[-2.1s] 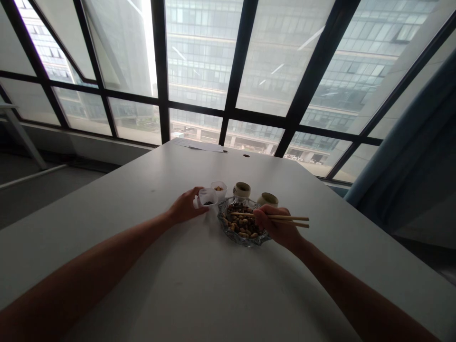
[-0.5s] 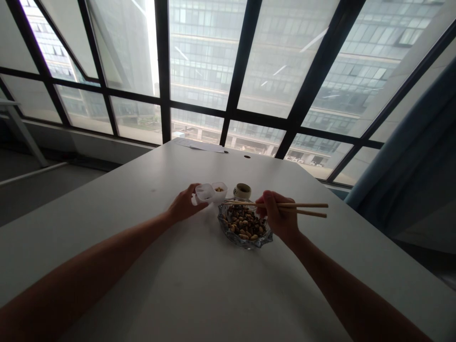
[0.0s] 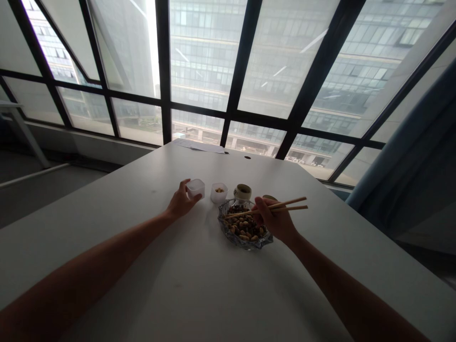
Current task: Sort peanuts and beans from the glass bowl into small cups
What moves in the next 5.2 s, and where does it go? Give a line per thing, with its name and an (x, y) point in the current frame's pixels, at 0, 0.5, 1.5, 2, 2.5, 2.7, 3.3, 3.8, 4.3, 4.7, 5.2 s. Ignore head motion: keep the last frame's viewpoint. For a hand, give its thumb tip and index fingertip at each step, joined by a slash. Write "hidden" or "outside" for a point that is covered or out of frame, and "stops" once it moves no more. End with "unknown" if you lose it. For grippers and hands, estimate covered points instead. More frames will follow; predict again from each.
pair of wooden chopsticks: (266, 209) (268, 211) (273, 214) (310, 214) (328, 200) (329, 196) (338, 200) (334, 198) (295, 212) (295, 210) (290, 210)
left hand: (200, 195)/(190, 180) (197, 195)/(188, 180) (197, 196)/(189, 180) (222, 193)/(222, 176) (222, 193)/(221, 173) (238, 188)/(231, 174) (271, 217)/(273, 197) (274, 215)/(269, 196) (229, 189)/(227, 180) (200, 193)/(192, 177) (200, 195)/(186, 179)
right hand: (256, 197)/(253, 212) (259, 200)/(256, 214) (268, 201)/(262, 213) (290, 201)/(288, 213) (322, 181)/(304, 194) (331, 177)/(311, 192) (327, 186)/(316, 201) (323, 182)/(312, 197) (280, 202)/(281, 218) (287, 192)/(280, 213) (282, 194)/(275, 210)

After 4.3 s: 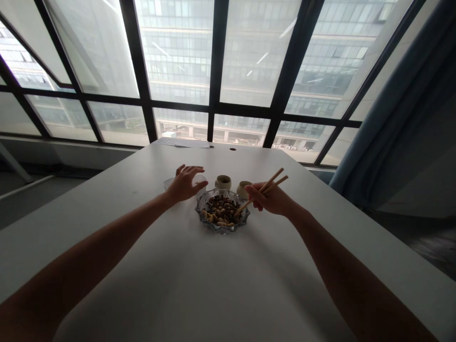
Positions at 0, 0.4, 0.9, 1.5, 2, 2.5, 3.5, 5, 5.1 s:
pair of wooden chopsticks: (261, 194) (260, 192) (257, 193) (253, 196) (253, 195) (267, 197) (275, 186) (261, 191) (260, 192)
left hand: (207, 181)/(206, 173) (181, 188)/(173, 174) (182, 190)/(168, 177) (182, 190)/(169, 177) (182, 191)/(170, 177) (181, 196)/(177, 180) (231, 185)/(223, 167) (224, 178)/(217, 166) (214, 179)/(208, 167)
right hand: (245, 187)/(252, 202) (251, 176)/(250, 197) (248, 179)/(247, 195) (242, 186)/(244, 200) (243, 184)/(245, 198) (251, 184)/(247, 195) (267, 174)/(261, 185) (249, 183)/(251, 196) (249, 184)/(250, 197)

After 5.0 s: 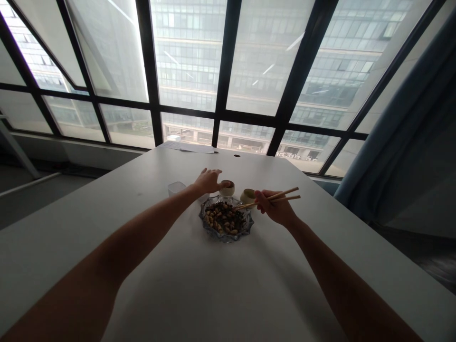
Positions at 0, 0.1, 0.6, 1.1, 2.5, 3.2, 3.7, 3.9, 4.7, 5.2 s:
pair of wooden chopsticks: (266, 200) (265, 201) (266, 200) (270, 197) (277, 192) (305, 192) (299, 192) (301, 190) (256, 204) (260, 204)
left hand: (228, 184)/(222, 172) (218, 184)/(212, 173) (206, 194)/(204, 177) (203, 196)/(209, 178) (184, 197)/(188, 177) (253, 205)/(250, 188) (252, 206)/(255, 188) (253, 207)/(250, 192) (184, 185)/(178, 176) (187, 195)/(176, 181)
right hand: (255, 191)/(255, 205) (254, 192)/(255, 205) (254, 192)/(255, 204) (260, 186)/(259, 199) (278, 177)/(272, 190) (305, 175)/(294, 189) (293, 178)/(286, 192) (297, 173)/(288, 190) (244, 195)/(244, 206) (248, 195)/(246, 206)

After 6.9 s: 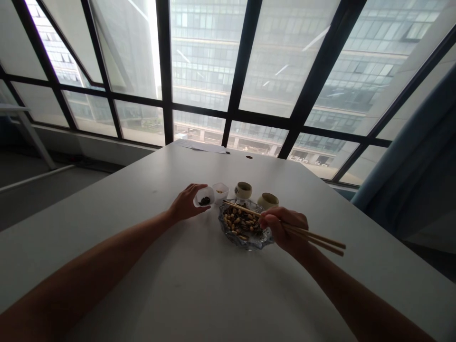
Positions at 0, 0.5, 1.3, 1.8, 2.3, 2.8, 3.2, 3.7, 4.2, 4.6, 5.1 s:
pair of wooden chopsticks: (284, 225) (257, 206) (288, 218) (291, 216) (294, 219) (292, 217) (291, 212) (237, 201) (277, 209) (280, 206) (291, 207)
translucent plastic cup with dark beans: (204, 198) (204, 198) (200, 194) (200, 194) (201, 195) (201, 195) (203, 196) (203, 197) (202, 195) (195, 190) (191, 190)
left hand: (209, 205)/(208, 186) (210, 206)/(208, 186) (206, 201)/(202, 184) (206, 201)/(201, 184) (206, 201)/(201, 184) (206, 201)/(201, 184) (207, 203)/(205, 184) (209, 205)/(206, 186) (207, 204)/(204, 186) (200, 195)/(193, 180) (224, 194)/(222, 179)
right hand: (263, 214)/(260, 219) (243, 195)/(242, 205) (273, 209)/(274, 221) (293, 200)/(283, 215) (289, 204)/(281, 215) (286, 204)/(279, 214) (292, 198)/(281, 209) (224, 196)/(227, 205) (266, 196)/(265, 209) (275, 192)/(269, 206) (285, 192)/(276, 204)

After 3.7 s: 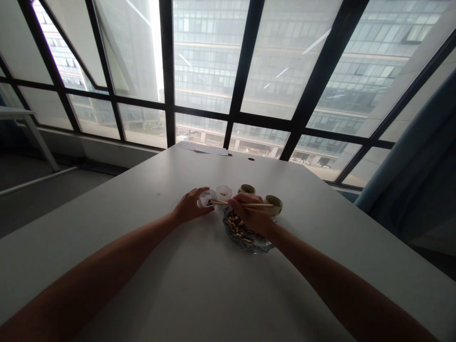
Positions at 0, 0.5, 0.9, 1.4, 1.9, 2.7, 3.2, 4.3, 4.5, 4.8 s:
pair of wooden chopsticks: (242, 204) (282, 212) (286, 209) (296, 210) (311, 199) (324, 199) (335, 200) (341, 204) stops
translucent plastic cup with dark beans: (207, 199) (206, 198) (199, 193) (195, 192) stops
left hand: (213, 207)/(210, 188) (211, 206)/(208, 188) (204, 198)/(197, 183) (228, 197)/(226, 181) (242, 192)/(236, 176) (249, 197)/(245, 179) (277, 212)/(273, 193) (280, 212)/(276, 189) (269, 204)/(267, 182) (245, 198)/(253, 184)
right hand: (230, 199)/(232, 208) (271, 199)/(270, 213) (280, 196)/(274, 209) (290, 195)/(281, 207) (317, 183)/(305, 195) (329, 182)/(312, 196) (339, 184)/(325, 198) (348, 189)/(330, 201) stops

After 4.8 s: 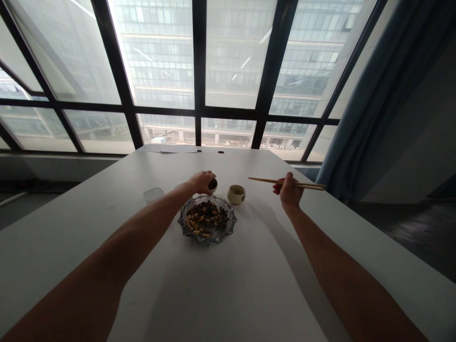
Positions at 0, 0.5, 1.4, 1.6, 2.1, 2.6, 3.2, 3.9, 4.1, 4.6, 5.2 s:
pair of wooden chopsticks: (286, 183) (283, 182) (243, 194) (245, 191) (243, 195) (242, 196) (246, 192) (264, 181) (249, 191) (246, 190) (239, 196)
round cream ceramic cup: (211, 184) (211, 179) (201, 187) stops
left hand: (211, 193)/(217, 177) (215, 190)/(216, 171) (189, 196)/(184, 181) (187, 197)/(184, 180) (186, 198)/(186, 182) (172, 197)/(163, 181) (167, 199)/(152, 184) (168, 198)/(154, 186) stops
right hand: (288, 169)/(279, 181) (286, 167)/(277, 181) (230, 187)/(236, 199) (235, 182)/(238, 194) (230, 190)/(236, 200) (226, 193)/(236, 204) (232, 182)/(237, 195) (252, 168)/(252, 183) (235, 179)/(241, 196) (232, 180)/(234, 194) (225, 188)/(230, 200)

